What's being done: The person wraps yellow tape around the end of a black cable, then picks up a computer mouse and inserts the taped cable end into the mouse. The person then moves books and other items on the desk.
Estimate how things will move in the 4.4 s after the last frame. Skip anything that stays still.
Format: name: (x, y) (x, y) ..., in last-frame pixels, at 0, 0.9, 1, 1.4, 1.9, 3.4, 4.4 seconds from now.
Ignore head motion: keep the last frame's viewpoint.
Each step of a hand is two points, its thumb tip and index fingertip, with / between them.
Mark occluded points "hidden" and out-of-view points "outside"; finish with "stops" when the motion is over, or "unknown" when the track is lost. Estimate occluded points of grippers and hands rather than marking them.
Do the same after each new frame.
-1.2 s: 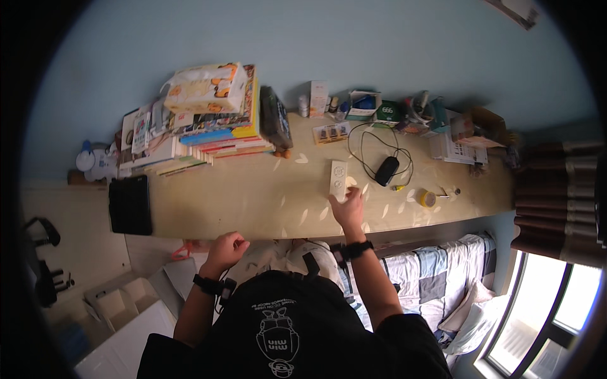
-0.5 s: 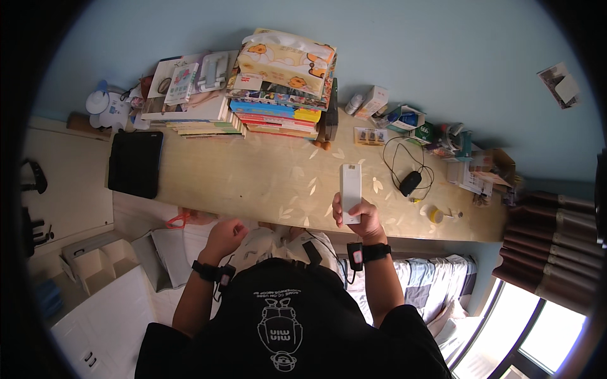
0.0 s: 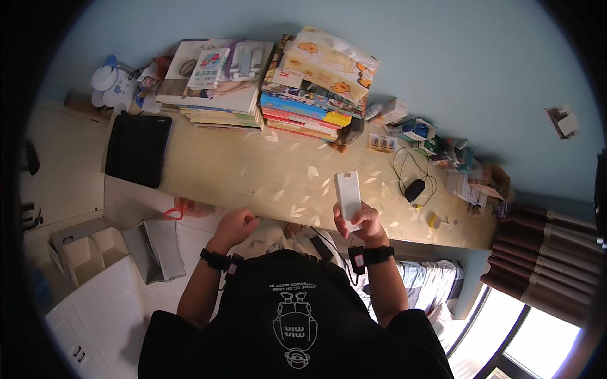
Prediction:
white remote control: (350, 201) (300, 195) (300, 195) (303, 200) (312, 199) (367, 188) (367, 188)
left hand: (257, 223)/(250, 222) (277, 178)/(286, 176) (277, 179)/(285, 179) (290, 196)/(294, 181) (280, 188)/(275, 176) (243, 202)/(243, 207) (257, 209)/(257, 215)
right hand: (357, 221)/(336, 215) (319, 201)/(306, 210) (318, 202)/(309, 207) (314, 215)/(317, 186) (322, 207)/(323, 199) (333, 201)/(330, 207) (353, 198)/(349, 201)

